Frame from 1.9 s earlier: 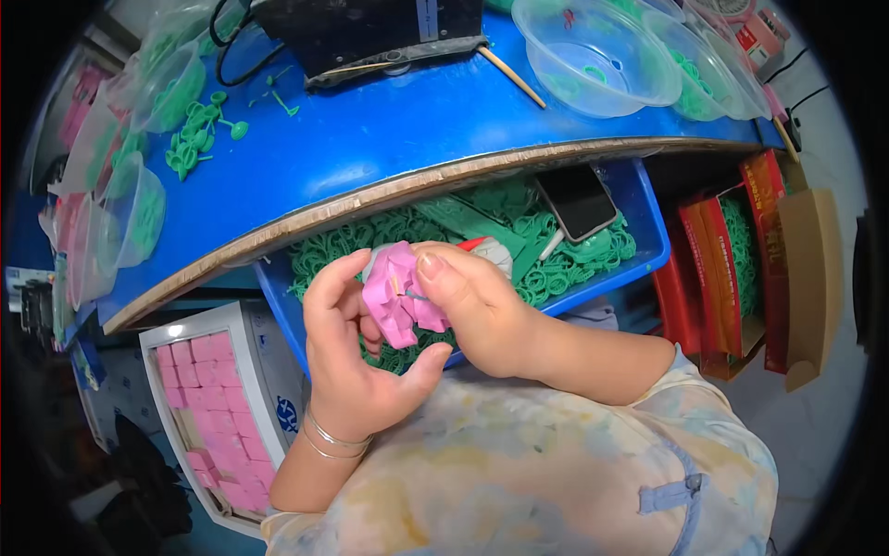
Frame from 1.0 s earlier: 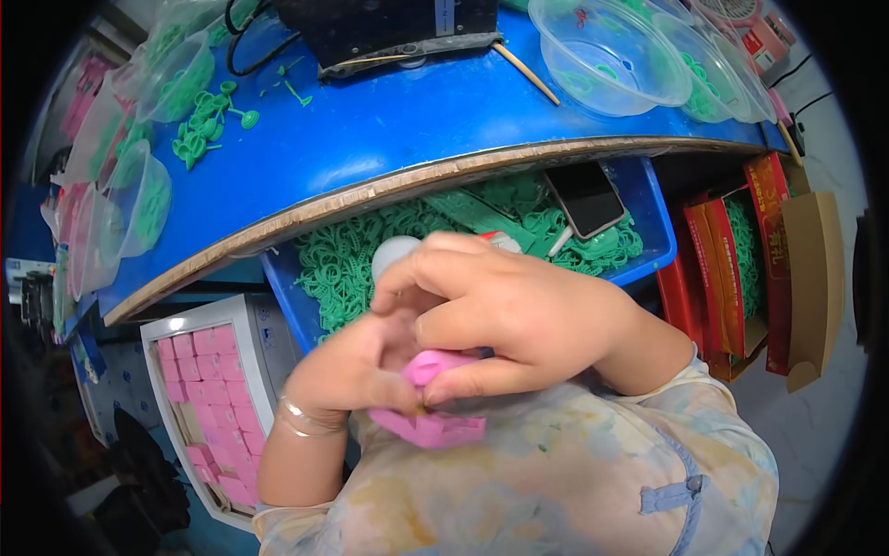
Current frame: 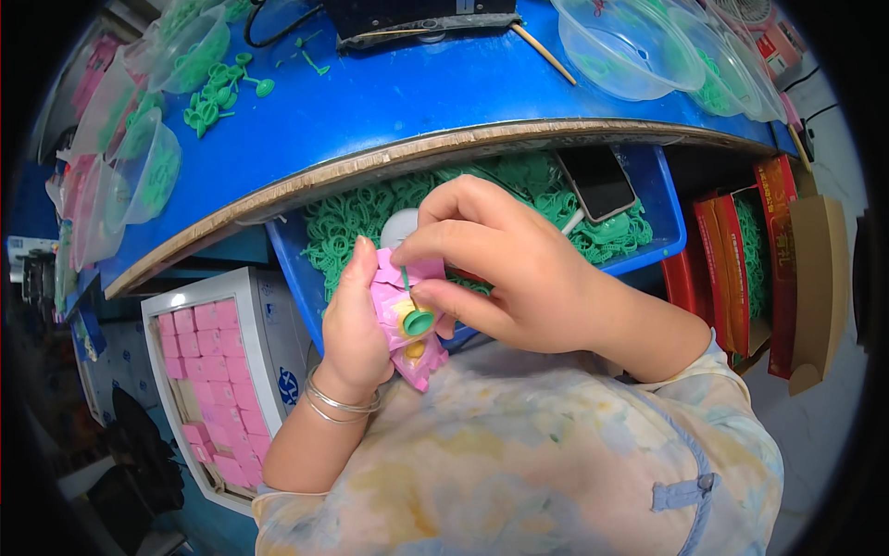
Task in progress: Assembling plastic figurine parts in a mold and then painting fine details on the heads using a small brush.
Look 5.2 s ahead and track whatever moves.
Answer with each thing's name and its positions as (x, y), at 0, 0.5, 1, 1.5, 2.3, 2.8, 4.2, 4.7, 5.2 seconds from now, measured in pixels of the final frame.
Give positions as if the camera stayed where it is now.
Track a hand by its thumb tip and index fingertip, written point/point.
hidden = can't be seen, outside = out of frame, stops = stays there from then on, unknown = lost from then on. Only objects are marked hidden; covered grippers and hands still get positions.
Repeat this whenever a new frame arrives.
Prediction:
pink rubber mold with yellow core: (411, 314) (410, 338) (404, 315) (404, 318) (395, 314) (441, 369) (438, 366) (454, 335) (430, 300)
green molded head with stem: (417, 321) (416, 323) (415, 325) (415, 325) (401, 317) (415, 277) (393, 260) (423, 314) (209, 119)
left hand: (349, 236)/(435, 261) (371, 248)/(420, 257) (361, 237)/(432, 256) (355, 236)/(420, 253) (352, 227)/(410, 254) (444, 309)/(419, 227) (429, 292)/(420, 268) (426, 302)/(423, 284) (234, 129)/(239, 134)
right hand: (435, 291)/(423, 253) (437, 334)/(433, 303) (404, 294)/(400, 252) (422, 295)/(426, 279) (433, 301)/(434, 285) (465, 238)/(457, 250) (453, 291)/(460, 305) (441, 254)/(459, 282) (424, 239)/(386, 298)

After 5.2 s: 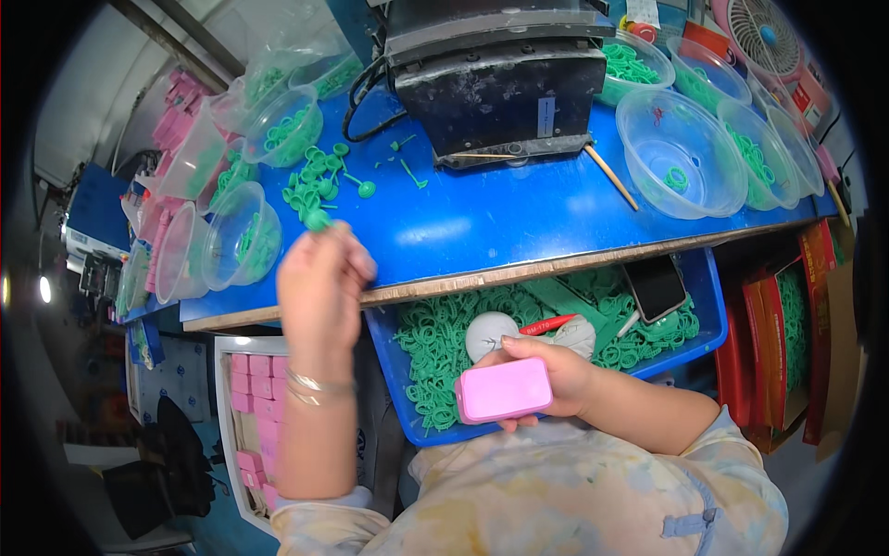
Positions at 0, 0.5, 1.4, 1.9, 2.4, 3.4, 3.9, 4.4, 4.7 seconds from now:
pink rubber mold with yellow core: (503, 391) (507, 402) (444, 419) (391, 377) (460, 382) (488, 380) (469, 377) (312, 387) (471, 293)
pink rubber mold: hidden hidden hidden hidden hidden hidden hidden (515, 34) (528, 299)
white cloth powder pouch: (517, 338) (517, 338) (470, 374) (491, 362) (505, 328) stops
clear acrylic plate: hidden hidden hidden hidden hidden hidden hidden (534, 175) (512, 351)
left hand: (341, 233)/(345, 237) (511, 439)/(501, 348) (378, 329)/(445, 335) (339, 386)/(374, 317) (405, 364)/(456, 328) (495, 411)/(468, 354) (496, 403)/(442, 323) (389, 438)/(258, 301) (490, 341)/(444, 202)
right hand: (502, 340)/(466, 386) (513, 349)/(492, 359) (503, 415)/(529, 389) (520, 392)/(546, 375) (496, 411)/(495, 394) (505, 399)/(498, 350) (577, 40)/(523, 74) (655, 254)/(557, 191) (578, 421)/(516, 358)

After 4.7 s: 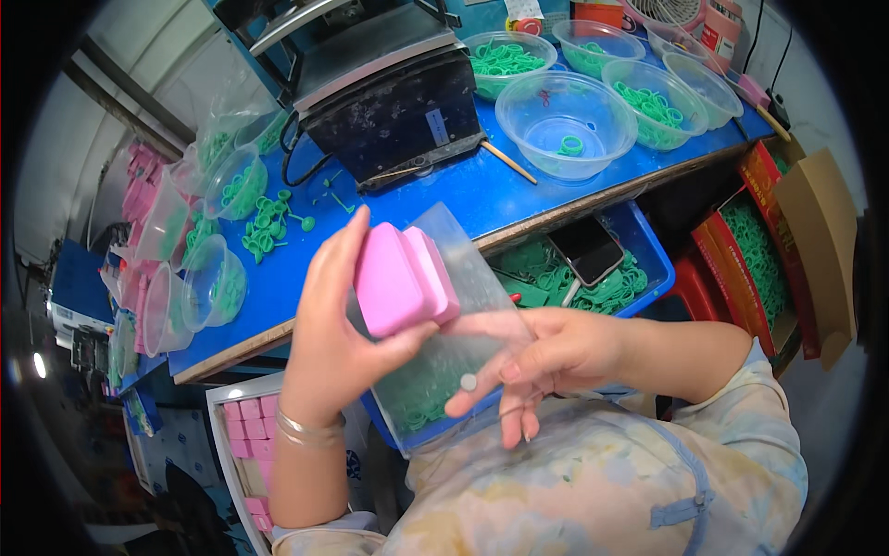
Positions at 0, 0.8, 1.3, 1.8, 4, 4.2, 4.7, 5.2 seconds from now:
pink rubber mold with yellow core: (389, 282) (441, 399) (431, 299) (356, 39) hidden hidden hidden hidden
pink rubber mold: (433, 275) (369, 227) (369, 227) (381, 240) hidden hidden hidden hidden
pink rubber mold with blue core: hidden hidden hidden hidden (236, 489) (213, 439) (385, 250) (388, 240)
clear acrylic plate: (438, 327) (462, 365) (456, 352) (399, 121) hidden hidden hidden hidden
left hand: (419, 323)/(352, 213) (454, 406)/(463, 440) (326, 334)/(327, 295) (396, 270)/(363, 241) (251, 487)/(230, 483) (200, 449)/(194, 415) (413, 272)/(376, 226) (396, 268)/(353, 220)
right hand: (509, 375)/(450, 336) (514, 416)/(480, 411) (543, 415)/(488, 372) (488, 101)/(406, 112) (440, 51)/(436, 87) (365, 203)/(388, 230) (381, 297)/(402, 229) (422, 229)/(400, 189)

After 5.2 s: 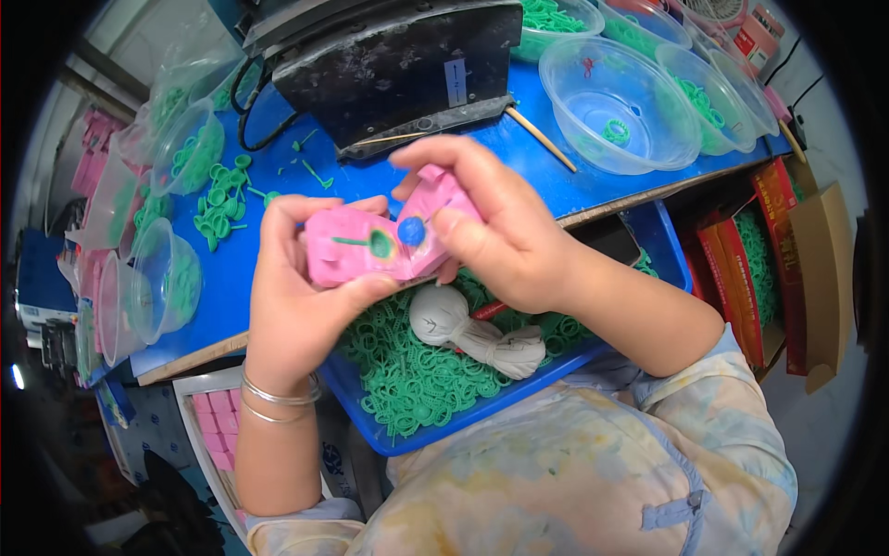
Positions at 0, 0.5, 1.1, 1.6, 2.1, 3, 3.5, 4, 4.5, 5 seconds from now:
pink rubber mold with blue core: (389, 236) (348, 357) (410, 394) (403, 373) (404, 366) (406, 367) (395, 368) (410, 405) (489, 432) (460, 404)
green molded head with stem: (378, 245) (320, 325) (395, 375) (396, 361) (396, 354) (405, 361) (406, 362) (501, 307) (491, 343) (273, 247)
left hand: (400, 276)/(338, 202) (232, 317)/(306, 235) (321, 328)/(404, 359) (321, 329)/(376, 319) (323, 323)/(384, 331) (336, 333)/(385, 324) (338, 338)/(383, 319) (313, 358)/(382, 341) (446, 373)/(469, 374) (266, 288)/(276, 296)
right hand: (438, 224)/(407, 164) (426, 456)/(427, 433) (442, 390)/(434, 384) (418, 370)/(413, 352) (414, 339)/(413, 345) (424, 335)/(421, 319) (438, 362)/(447, 346) (511, 316)/(444, 301) (498, 343)/(409, 335) (449, 352)/(408, 404)

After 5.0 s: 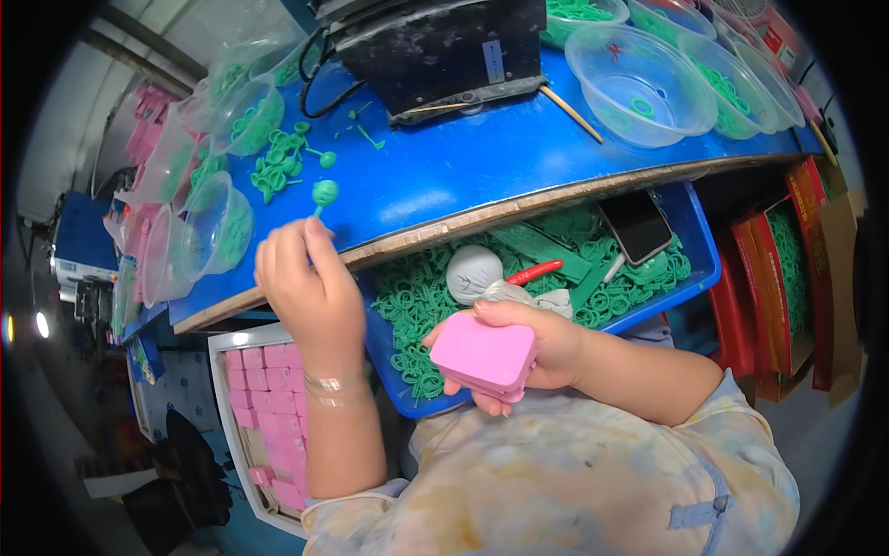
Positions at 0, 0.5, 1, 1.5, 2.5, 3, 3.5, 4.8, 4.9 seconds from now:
pink rubber mold with blue core: (483, 356) (488, 376) (363, 373) (414, 352) (449, 367) (437, 365) (449, 401) (467, 344) (470, 345)
green molded head with stem: (325, 193) (305, 213) stops
white cloth powder pouch: (496, 284) (496, 284) (496, 284) (538, 266) (519, 286) (514, 291) stops
left hand: (315, 225)/(323, 236) (508, 379)/(490, 292) (279, 327)/(362, 320) (348, 301)/(407, 315) (403, 293)/(455, 310) (400, 292)/(445, 306) (401, 321)/(451, 301) (466, 367)/(421, 327) (466, 372)/(424, 315)
right hand: (477, 301)/(434, 352) (487, 283)/(470, 340) (438, 367)/(461, 350) (508, 347)/(532, 316) (463, 318)/(472, 304) (479, 393)/(448, 273) (448, 414)/(415, 327) (483, 368)/(482, 312) (483, 371)/(483, 314)

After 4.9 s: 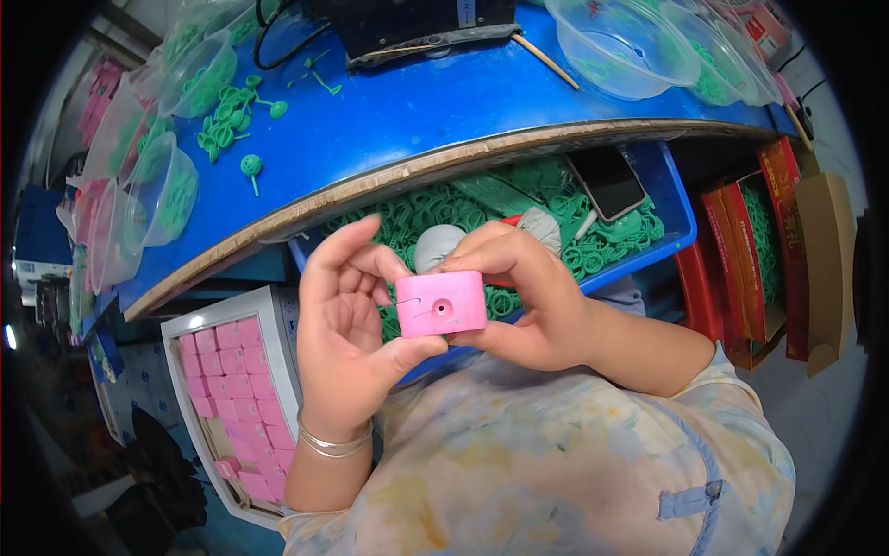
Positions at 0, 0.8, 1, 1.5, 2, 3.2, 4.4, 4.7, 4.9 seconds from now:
pink rubber mold with yellow core: hidden hidden hidden hidden (469, 151) (378, 97) (365, 141) stops
pink rubber mold with blue core: (440, 304) (504, 388) (455, 356) (568, 238) (440, 110) (594, 228) outside hidden hidden
clear acrylic plate: hidden outside outside outside (465, 200) (466, 261) outside outside outside
left hand: (438, 336)/(385, 271) (495, 391)/(365, 235) (415, 396)/(334, 216) (416, 269)/(232, 175) (446, 235)/(332, 59) (489, 351)/(440, 270) (403, 159)/(338, 95) (402, 161)/(333, 95) (403, 160)/(306, 82)
right hand: (455, 336)/(455, 267) outside outside outside (555, 275)/(446, 216) (524, 362)/(483, 348) outside outside outside

